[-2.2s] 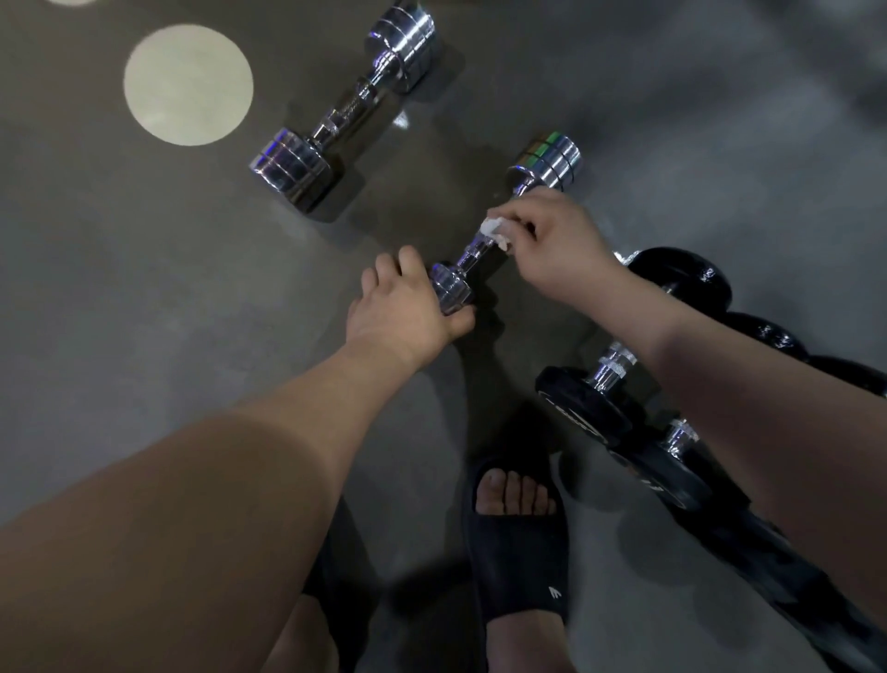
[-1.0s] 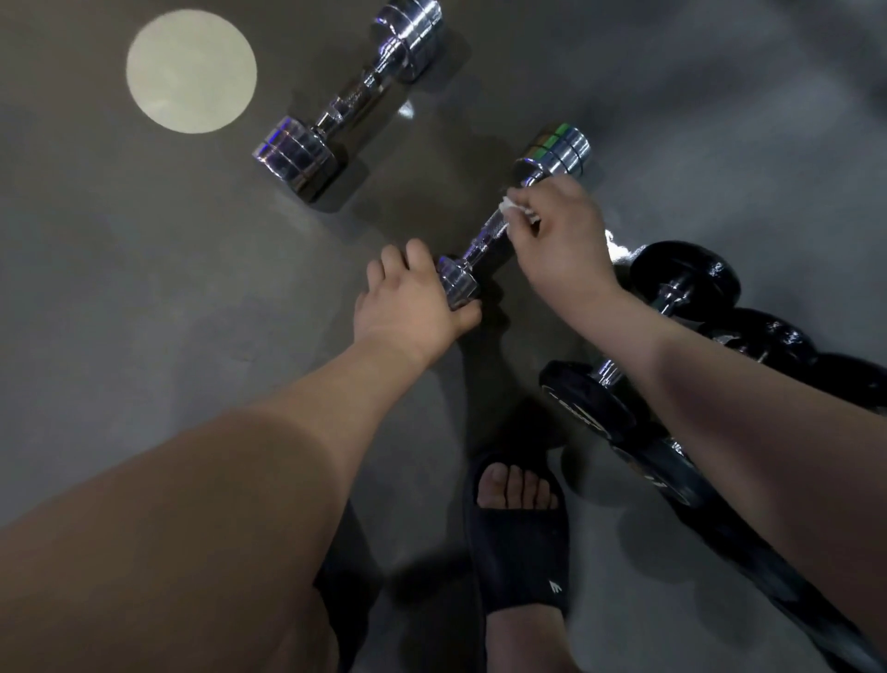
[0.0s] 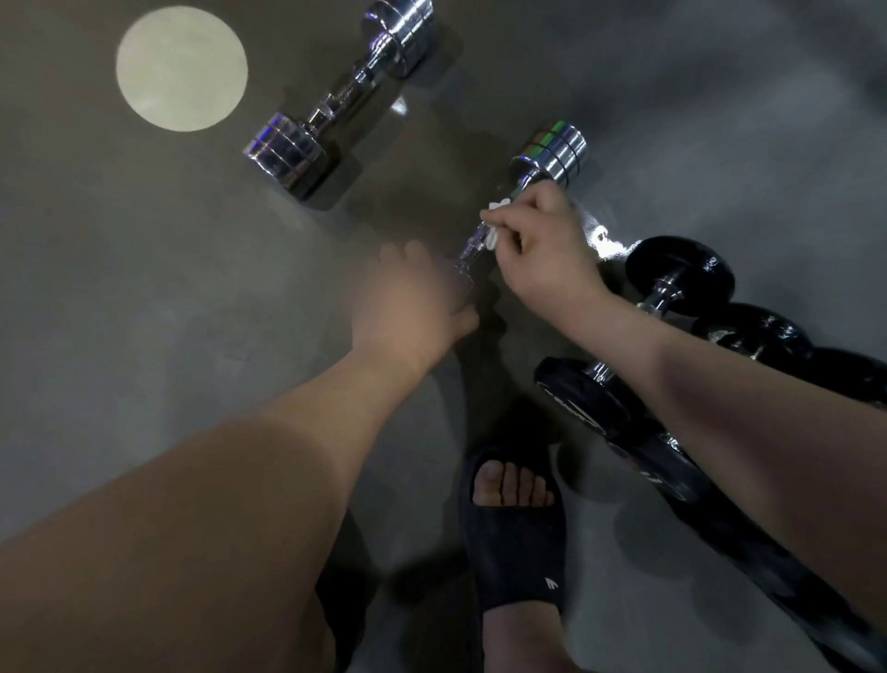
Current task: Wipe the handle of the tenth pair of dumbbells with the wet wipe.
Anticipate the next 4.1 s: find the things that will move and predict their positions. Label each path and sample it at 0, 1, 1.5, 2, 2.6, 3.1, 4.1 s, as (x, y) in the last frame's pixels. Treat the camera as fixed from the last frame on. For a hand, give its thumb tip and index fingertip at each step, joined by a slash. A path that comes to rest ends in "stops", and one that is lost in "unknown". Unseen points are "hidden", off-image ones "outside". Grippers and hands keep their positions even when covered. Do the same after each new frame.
white wet wipe: (493, 223) (513, 194) (502, 215) (497, 233) (501, 235) (506, 235) (515, 232)
small chrome dumbbell: (498, 218) (497, 219) (505, 224) (507, 225) (509, 227) (514, 231) (519, 237)
left hand: (473, 313)/(417, 262) (475, 311)/(420, 267) (471, 310)/(429, 280) (473, 317)/(433, 286) (474, 312)/(425, 275) (487, 316)/(434, 280) (483, 311)/(446, 291)
right hand: (502, 230)/(488, 216) (537, 207)/(510, 180) (527, 241)/(504, 218) (515, 241)/(493, 234) (495, 234)/(498, 235) (517, 242)/(512, 247) (527, 232)/(535, 237)

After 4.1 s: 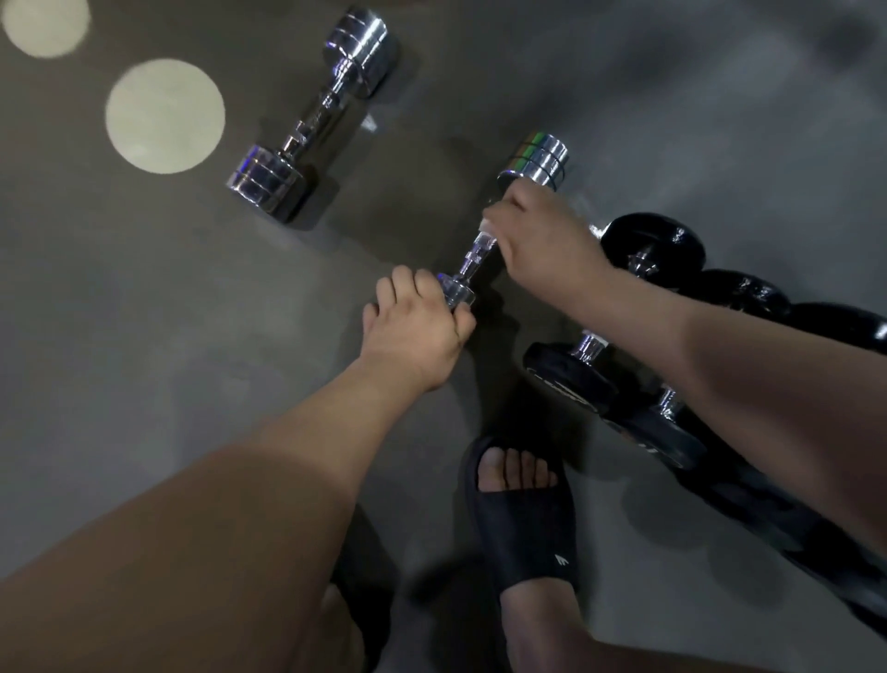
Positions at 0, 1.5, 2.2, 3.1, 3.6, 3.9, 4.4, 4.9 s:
white wet wipe: (486, 226) (485, 270) (498, 268) (498, 263) (519, 267) (519, 281) (524, 287) (519, 271)
small chrome dumbbell: (491, 230) (511, 241) (521, 250) (529, 256) (539, 264) (545, 270) (547, 269) (532, 264)
left hand: (464, 304)/(428, 290) (463, 316)/(444, 310) (489, 334)/(456, 317) (497, 334)/(465, 328) (496, 345)/(484, 316) (502, 341)/(500, 314) (504, 332)/(498, 324) (492, 339)/(472, 314)
right hand: (497, 225)/(507, 229) (488, 271)/(495, 276) (504, 271)/(510, 273) (524, 274)/(509, 274) (526, 274)/(519, 272) (524, 292)/(518, 292) (528, 295)/(521, 292) (529, 286)/(520, 282)

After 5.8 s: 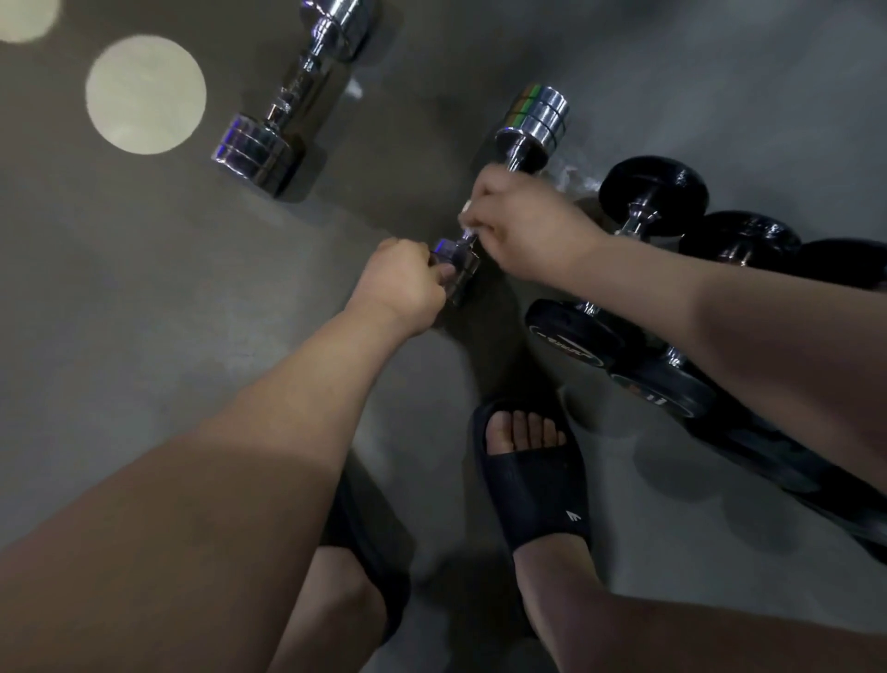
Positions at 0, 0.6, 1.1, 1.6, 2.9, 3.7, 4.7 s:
white wet wipe: (466, 216) (471, 190) (498, 179) (527, 210) (529, 223) (528, 235) (533, 213)
small chrome dumbbell: (492, 193) (480, 190) (477, 188) (502, 199) (526, 216) (539, 228) (539, 228)
left hand: (442, 263)/(430, 278) (423, 254)/(425, 269) (416, 250)/(424, 258) (468, 284)/(444, 273) (487, 299)/(477, 282) (518, 251)/(513, 225) (531, 217)/(530, 210)
right hand: (474, 226)/(470, 229) (485, 201)/(478, 203) (508, 177)/(505, 172) (519, 206)/(519, 189) (523, 223)/(545, 224) (528, 231)/(535, 227) (573, 213)/(570, 211)

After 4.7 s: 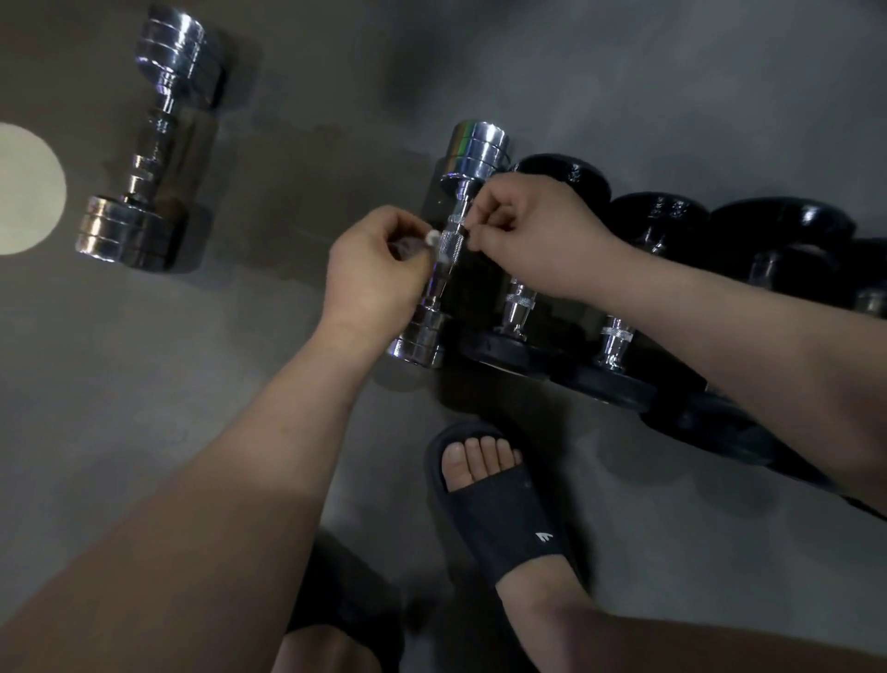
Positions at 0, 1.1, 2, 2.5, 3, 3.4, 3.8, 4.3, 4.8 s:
white wet wipe: (432, 239) (453, 228) (459, 205) (442, 276) (454, 210) (441, 257) (457, 275) (414, 269) (412, 275)
left hand: (431, 243)/(428, 236) (453, 233)/(447, 242) (451, 205)/(441, 220) (445, 244)/(428, 257) (455, 188)/(449, 199) (436, 253)/(431, 259) (464, 281)/(433, 280) (411, 270)/(397, 253) (411, 280)/(388, 239)
right hand: (473, 231)/(469, 230) (505, 261)/(501, 257) (506, 262)/(503, 256) (507, 259)/(505, 255) (507, 261)/(504, 253) (511, 259)/(508, 255) (509, 260)/(508, 255) (504, 264)/(501, 259) (421, 288)/(415, 274)

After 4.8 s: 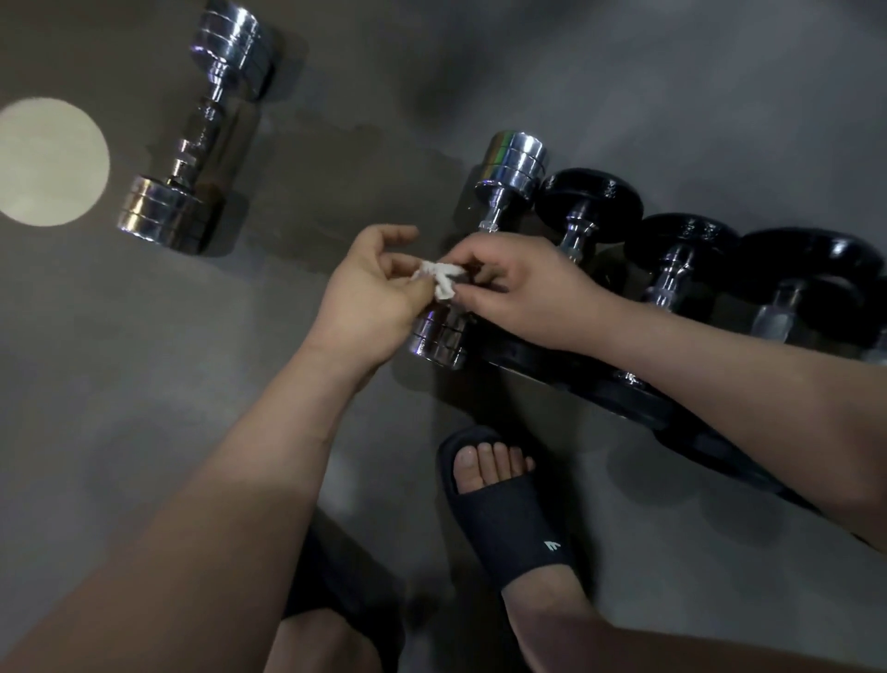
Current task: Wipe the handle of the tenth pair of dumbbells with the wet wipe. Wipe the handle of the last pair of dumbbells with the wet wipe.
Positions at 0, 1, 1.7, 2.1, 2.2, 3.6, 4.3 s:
white wet wipe: (441, 278) (359, 211) (201, 102) (186, 72) (182, 89) (191, 96) hidden
larger chrome dumbbell: (200, 132) (200, 132) (172, 123) (195, 136) (196, 132) (206, 132) (209, 128)
left hand: (439, 282)/(419, 240) (248, 257)/(246, 261) (85, 196)/(83, 203) (157, 223)/(125, 227) (158, 222)/(125, 227) (170, 224)/(143, 218) (172, 221)/(145, 203)
right hand: (448, 291)/(444, 276) (374, 207)/(371, 208) (201, 97)/(205, 104) (190, 63)/(179, 59) (193, 81)/(194, 87) (209, 93)/(206, 94) (221, 132)/(204, 132)

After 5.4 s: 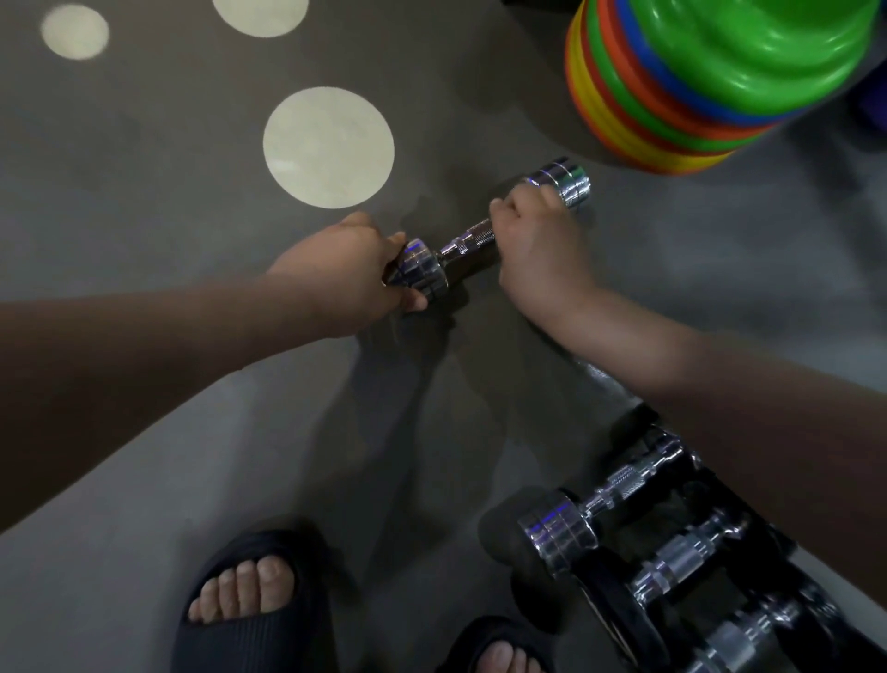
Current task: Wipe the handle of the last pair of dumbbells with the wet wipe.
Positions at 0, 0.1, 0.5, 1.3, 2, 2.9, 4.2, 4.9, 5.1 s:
white wet wipe: hidden hidden hidden (547, 212) (507, 218) (522, 210) (503, 247) (512, 254) (493, 267)
larger chrome dumbbell: (485, 232) (485, 231) (485, 230) (488, 228) (487, 231) (490, 234) (505, 260) (510, 269) (513, 272)
left hand: (423, 299)/(403, 241) (422, 298)/(404, 232) (425, 297)/(406, 236) (422, 294)/(399, 268) (422, 295)/(397, 265) (429, 304)/(405, 254) (429, 332)/(417, 285) (423, 325)/(421, 302) (424, 315)/(424, 301)
right hand: (524, 238)/(506, 221) (492, 257)/(466, 229) (532, 230)/(518, 202) (555, 231)/(544, 215) (517, 212)/(519, 216) (541, 238)/(530, 224) (511, 275)/(511, 261) (524, 279)/(524, 270) (512, 287)/(506, 269)

